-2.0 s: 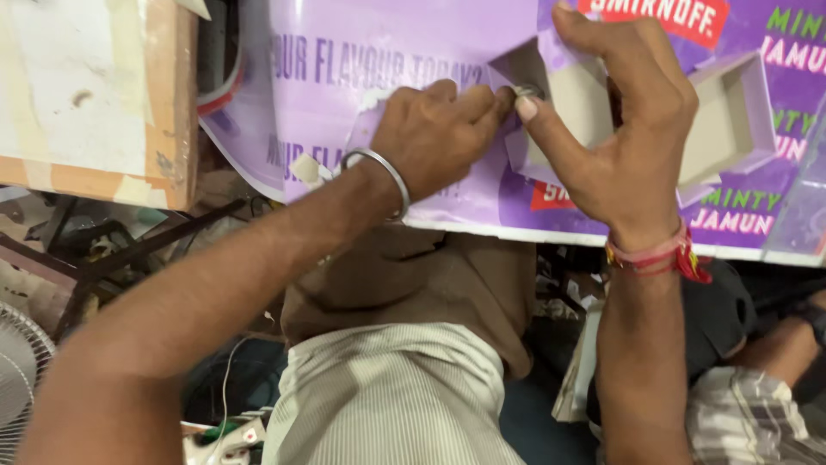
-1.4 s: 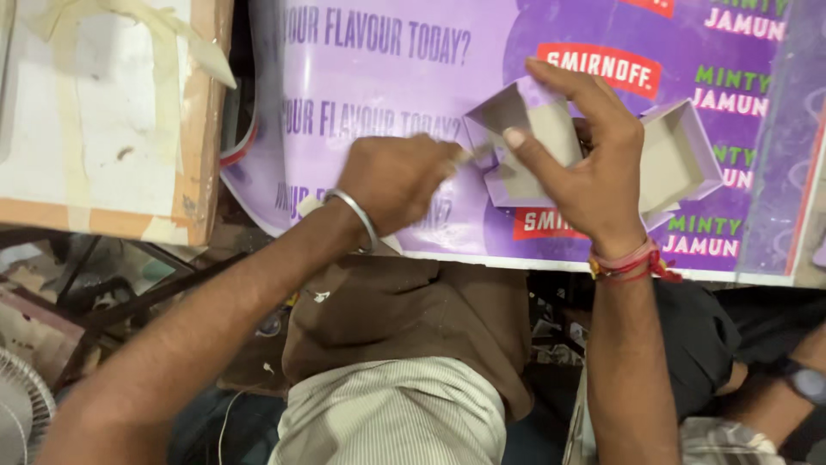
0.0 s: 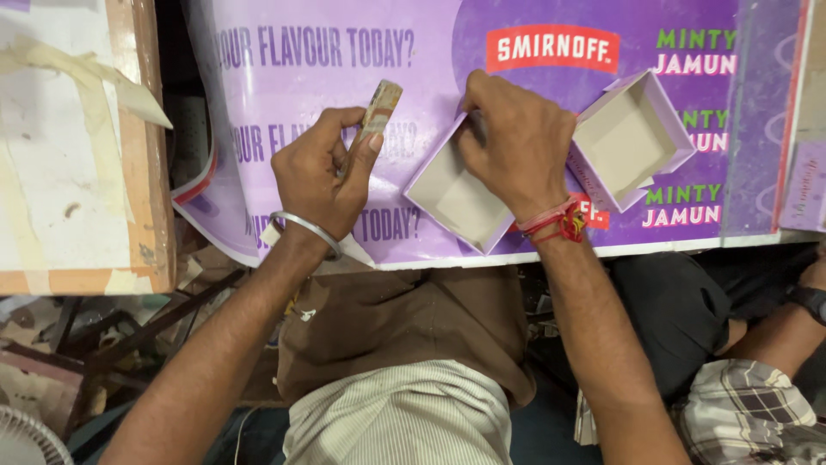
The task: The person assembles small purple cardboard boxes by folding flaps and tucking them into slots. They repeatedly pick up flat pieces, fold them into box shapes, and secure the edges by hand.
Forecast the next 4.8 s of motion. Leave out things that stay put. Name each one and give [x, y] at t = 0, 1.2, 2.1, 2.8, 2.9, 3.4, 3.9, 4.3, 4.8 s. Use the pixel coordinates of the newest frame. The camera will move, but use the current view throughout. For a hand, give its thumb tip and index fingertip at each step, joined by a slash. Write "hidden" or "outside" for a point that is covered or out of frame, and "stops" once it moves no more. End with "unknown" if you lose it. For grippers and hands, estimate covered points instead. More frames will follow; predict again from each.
flat taped folding tool: [376, 119] [423, 146] [403, 150] [408, 163] [415, 181] [439, 202] [465, 223] [464, 219] [453, 177]
small purple cardboard box: [629, 139] [474, 234] [457, 234] [458, 236] [482, 227] [503, 193] [525, 209] [498, 203] [496, 186]
left hand: [375, 131]/[364, 117] [417, 168]/[419, 140] [418, 227]/[439, 221] [394, 174]/[397, 157] [399, 190]/[405, 188] [430, 206]/[434, 195] [438, 224]/[451, 217] [437, 225]/[460, 214] [432, 180]/[442, 177]
right hand: [465, 117]/[472, 105] [465, 280]/[470, 264] [503, 230]/[526, 243] [487, 293]/[511, 274] [507, 288]/[534, 273] [510, 231]/[539, 188] [538, 187]/[543, 157] [472, 152]/[475, 141] [477, 134]/[477, 131]

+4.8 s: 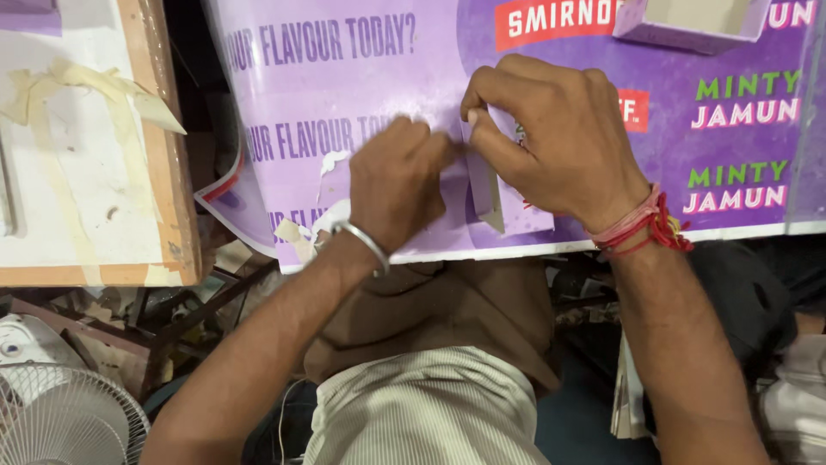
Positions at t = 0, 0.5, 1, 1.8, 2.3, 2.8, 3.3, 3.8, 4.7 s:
flat taped folding tool: [463, 163] [450, 120] [465, 212] [466, 180] [464, 170] [485, 223] [489, 176] [479, 181] [454, 161]
small purple cardboard box: [507, 171] [506, 175] [505, 169] [517, 174] [519, 143] [517, 181] [515, 171] [513, 175] [511, 178]
left hand: [442, 166]/[450, 163] [428, 133]/[433, 133] [440, 221]/[440, 220] [444, 185]/[449, 178] [446, 184]/[452, 168] [459, 230]/[468, 224] [465, 190]/[480, 188] [458, 194]/[462, 196] [435, 171]/[442, 175]
right hand: [477, 117]/[478, 113] [467, 124]/[474, 119] [457, 117]/[464, 96] [652, 185]/[656, 87] [492, 188]/[500, 93] [496, 139]/[481, 128] [482, 137]/[461, 132] [481, 142]/[462, 134] [486, 145]/[471, 139]

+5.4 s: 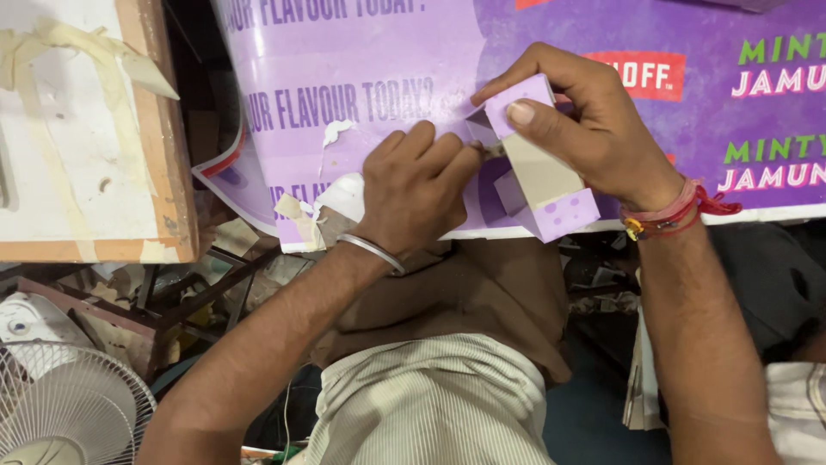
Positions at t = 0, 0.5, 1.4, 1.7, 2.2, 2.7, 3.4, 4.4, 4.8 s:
flat taped folding tool: [489, 151] [468, 110] [469, 132] [503, 201] [443, 145] [383, 88] [398, 83] [403, 95] [403, 95]
small purple cardboard box: [533, 159] [531, 151] [536, 125] [520, 148] [514, 146] [506, 187] hidden hidden hidden
small purple cardboard box: outside outside outside outside outside outside outside [582, 191] [574, 193]
left hand: [464, 154]/[462, 166] [437, 136]/[450, 134] [450, 149]/[455, 136] [477, 211]/[500, 200] [437, 154]/[443, 160] [380, 103]/[366, 85] [400, 95]/[381, 80] [405, 103]/[391, 88] [406, 101]/[389, 88]
right hand: [511, 112]/[489, 104] [504, 107]/[484, 96] [557, 142]/[594, 71] [482, 127]/[497, 53] [472, 136]/[493, 66] [532, 144]/[532, 110] outside [562, 162]/[559, 141] [557, 162]/[557, 141]

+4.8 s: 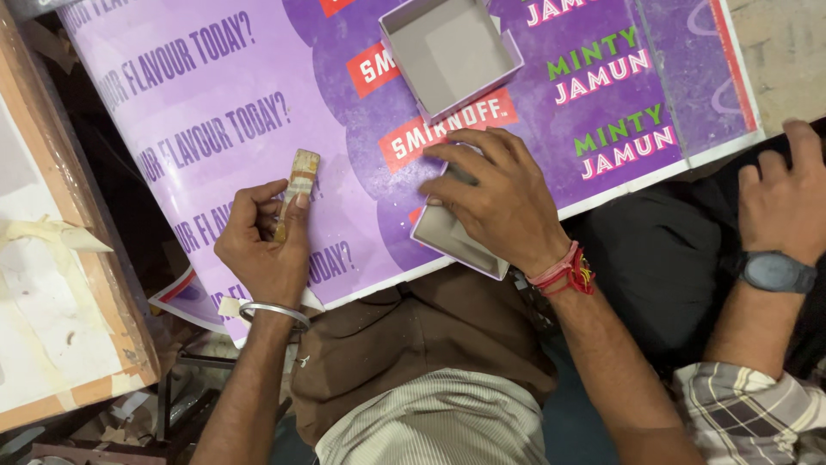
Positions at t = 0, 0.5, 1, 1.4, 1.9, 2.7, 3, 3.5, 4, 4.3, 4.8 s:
flat taped folding tool: [297, 189] [297, 188] [298, 187] [295, 186] [296, 186] [298, 185] [296, 186] [295, 183] [303, 185] [328, 191] [396, 230]
small purple cardboard box: [462, 222] [463, 226] [455, 225] [438, 214] [436, 219] [443, 224] [445, 222] [449, 223] [440, 227] [429, 232] [433, 219]
left hand: [301, 193]/[283, 187] [300, 194]/[282, 188] [298, 195]/[283, 189] [297, 191]/[282, 188] [297, 192]/[282, 189] [294, 194]/[283, 191] [295, 195]/[281, 190] [293, 193]/[279, 188] [304, 197]/[283, 186] [325, 207]/[313, 196] [369, 244]/[381, 229]
right hand: [437, 202]/[427, 186] [434, 182]/[432, 155] [446, 169]/[437, 163] [455, 151]/[442, 160] [438, 169]/[422, 169] [449, 175]/[437, 175] [436, 170]/[450, 175] [445, 174]/[449, 175] [476, 298]/[443, 171] [471, 297]/[435, 181] [425, 295]/[391, 200]

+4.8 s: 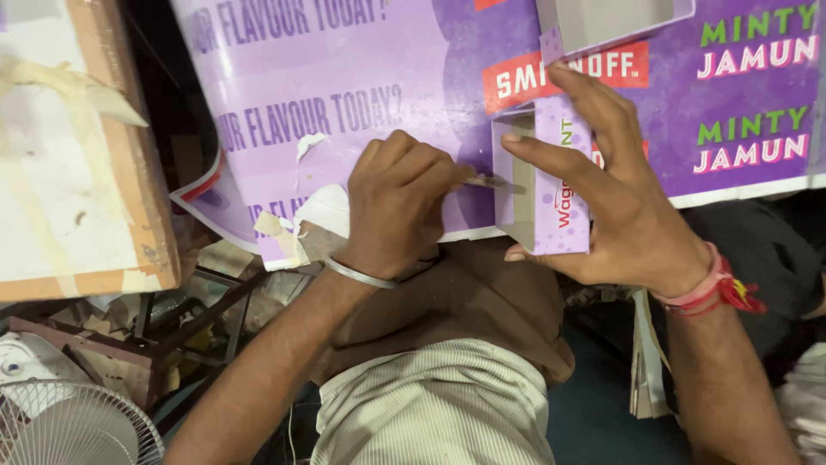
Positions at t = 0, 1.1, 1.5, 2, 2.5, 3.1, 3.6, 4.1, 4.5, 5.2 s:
flat taped folding tool: [481, 181] [513, 205] [529, 87] [514, 206] [542, 79] [529, 89] [517, 229] [509, 194] [495, 179] [501, 197]
small purple cardboard box: [542, 177] [549, 159] [551, 147] [550, 157] [563, 132] [569, 103] [540, 200] [545, 188] [534, 190] [534, 192]
left hand: [443, 189]/[466, 175] [472, 219]/[487, 204] [490, 119]/[505, 97] [482, 215]/[492, 195] [505, 111]/[522, 87] [517, 77]/[517, 64] [481, 241]/[490, 230] [488, 206]/[495, 202] [468, 184]/[473, 184] [473, 214]/[476, 210]
right hand: [502, 260]/[509, 143] [506, 216]/[562, 137] [509, 202]/[569, 128] [500, 212]/[562, 137] [504, 186]/[582, 101] [524, 153]/[588, 27] [528, 184]/[516, 136] [521, 174]/[499, 134] [513, 176]/[496, 139] [505, 173]/[489, 133]

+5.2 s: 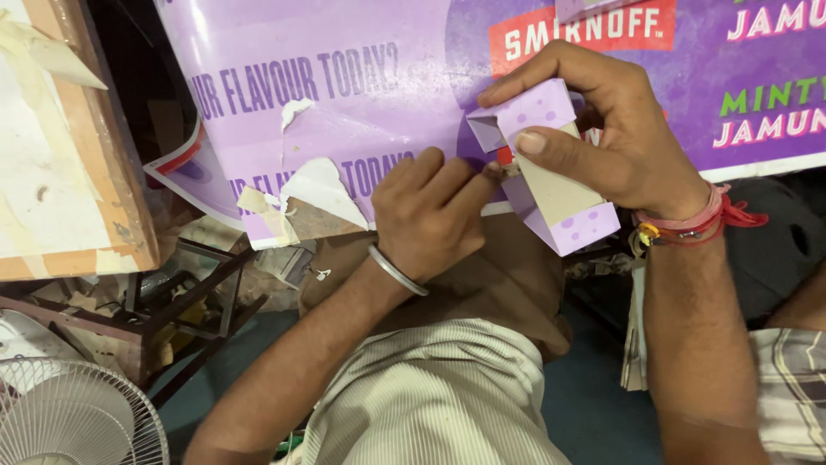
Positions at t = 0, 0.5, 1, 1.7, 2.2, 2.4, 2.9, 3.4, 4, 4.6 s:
flat taped folding tool: [506, 171] [473, 116] [480, 133] [489, 105] [482, 101] [474, 116] [426, 22] [435, 112] [462, 120] [309, 41]
small purple cardboard box: [545, 165] [543, 166] [534, 156] [537, 148] [543, 95] [511, 83] [480, 63] [467, 50] [477, 51] [456, 171]
left hand: [475, 188]/[479, 185] [452, 138]/[456, 139] [456, 134]/[456, 143] [451, 117]/[469, 101] [457, 120]/[462, 98] [454, 132]/[460, 120] [403, 68]/[406, 54] [400, 123]/[411, 115] [423, 143]/[433, 133] [317, 69]/[309, 51]
right hand: [514, 143]/[496, 98] [510, 140]/[492, 102] [507, 123]/[496, 96] [556, 103]/[521, 46] [505, 164]/[656, 114] [517, 115]/[566, 14] [455, 61]/outside [443, 22]/outside [462, 28]/outside [474, 127]/[447, 66]

